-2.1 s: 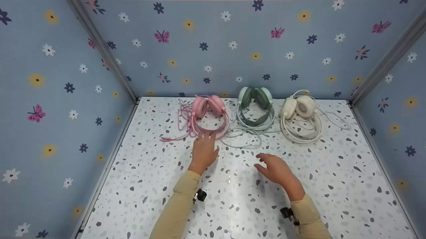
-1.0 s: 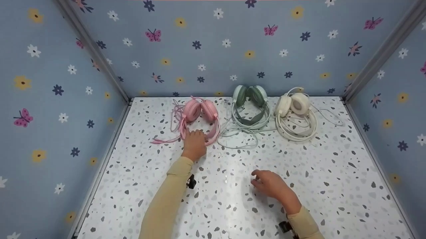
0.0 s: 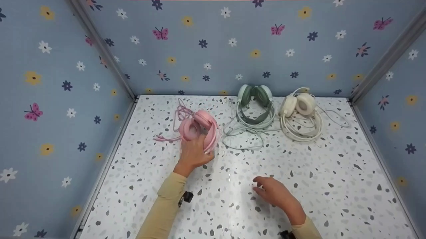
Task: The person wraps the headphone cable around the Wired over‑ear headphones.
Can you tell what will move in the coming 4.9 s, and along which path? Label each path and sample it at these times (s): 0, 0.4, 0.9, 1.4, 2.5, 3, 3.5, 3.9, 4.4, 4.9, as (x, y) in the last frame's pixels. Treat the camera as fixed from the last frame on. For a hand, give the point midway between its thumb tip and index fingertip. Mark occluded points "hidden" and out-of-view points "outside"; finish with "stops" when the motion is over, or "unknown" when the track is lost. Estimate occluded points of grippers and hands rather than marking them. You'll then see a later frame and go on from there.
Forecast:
pink wired over-ear headphones: (199, 129) (196, 134) (200, 133) (219, 135) (245, 104) (210, 106) (164, 106) (177, 115) (209, 120) (232, 127)
left hand: (202, 144) (197, 145) (194, 135) (198, 141) (192, 117) (163, 114) (134, 122) (142, 130) (170, 130) (190, 131)
right hand: (248, 182) (251, 184) (254, 182) (255, 178) (280, 168) (313, 167) (333, 160) (314, 161) (268, 141) (262, 158)

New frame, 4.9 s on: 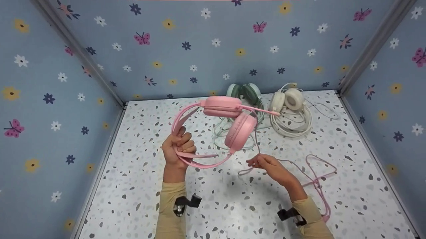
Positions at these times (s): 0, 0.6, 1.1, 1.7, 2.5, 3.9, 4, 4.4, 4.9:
pink wired over-ear headphones: (217, 129) (228, 128) (231, 129) (214, 133) (192, 133) (226, 175) (226, 176) (228, 168) (222, 136)
left hand: (175, 137) (189, 137) (195, 139) (188, 141) (173, 136) (199, 157) (197, 157) (190, 154) (183, 141)
right hand: (252, 158) (246, 160) (237, 163) (240, 179) (256, 182) (259, 124) (259, 125) (256, 125) (260, 144)

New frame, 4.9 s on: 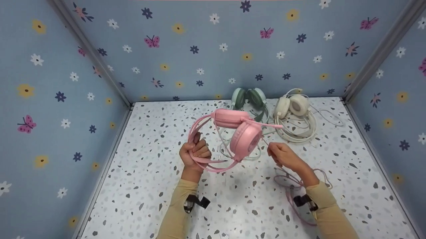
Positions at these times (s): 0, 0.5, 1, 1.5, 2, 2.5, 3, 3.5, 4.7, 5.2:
pink wired over-ear headphones: (227, 138) (197, 115) (189, 116) (183, 123) (172, 120) (179, 126) (200, 170) (223, 174) (214, 126) (181, 115)
left hand: (189, 142) (170, 133) (163, 130) (162, 124) (149, 125) (161, 123) (189, 156) (188, 156) (179, 141) (157, 138)
right hand: (264, 148) (265, 167) (277, 168) (286, 167) (287, 170) (288, 161) (283, 136) (278, 137) (261, 159) (273, 172)

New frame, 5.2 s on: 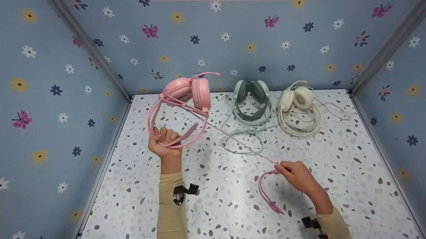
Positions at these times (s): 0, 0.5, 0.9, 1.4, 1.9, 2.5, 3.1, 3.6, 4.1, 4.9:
pink wired over-ear headphones: (181, 110) (177, 113) (175, 111) (181, 115) (204, 151) (227, 176) (238, 178) (232, 148) (217, 122) (201, 116)
left hand: (156, 134) (151, 135) (149, 130) (162, 119) (190, 139) (199, 155) (209, 156) (192, 144) (182, 136) (173, 134)
right hand: (276, 168) (283, 170) (290, 170) (289, 168) (292, 153) (283, 140) (281, 128) (274, 142) (268, 158) (269, 170)

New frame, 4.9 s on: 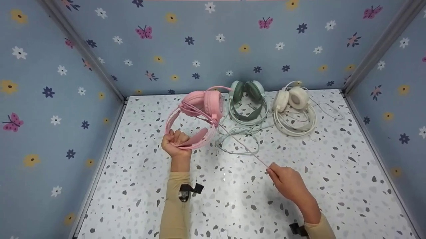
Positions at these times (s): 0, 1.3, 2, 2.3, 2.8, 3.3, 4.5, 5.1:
pink wired over-ear headphones: (196, 118) (209, 143) (225, 166) (229, 171) (234, 166) (234, 149) (234, 145) (244, 155)
left hand: (169, 136) (192, 135) (207, 152) (207, 154) (193, 151) (193, 147) (205, 156) (219, 162)
right hand: (265, 171) (273, 158) (267, 136) (264, 131) (261, 132) (263, 137) (252, 137) (260, 139)

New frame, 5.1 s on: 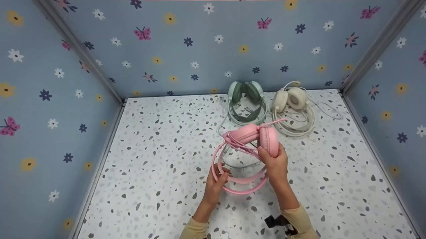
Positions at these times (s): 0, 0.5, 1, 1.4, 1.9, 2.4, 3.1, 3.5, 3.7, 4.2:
pink wired over-ear headphones: (245, 156) (240, 166) (238, 166) (237, 164) (222, 154) (191, 123) (187, 127) stops
left hand: (219, 163) (219, 147) (221, 154) (217, 155) (201, 148) (173, 122) (168, 123) (166, 136) (193, 163) (208, 184)
right hand: (260, 140) (250, 146) (248, 149) (245, 149) (251, 152) (258, 173) (264, 177) (265, 185) (266, 187) (264, 188)

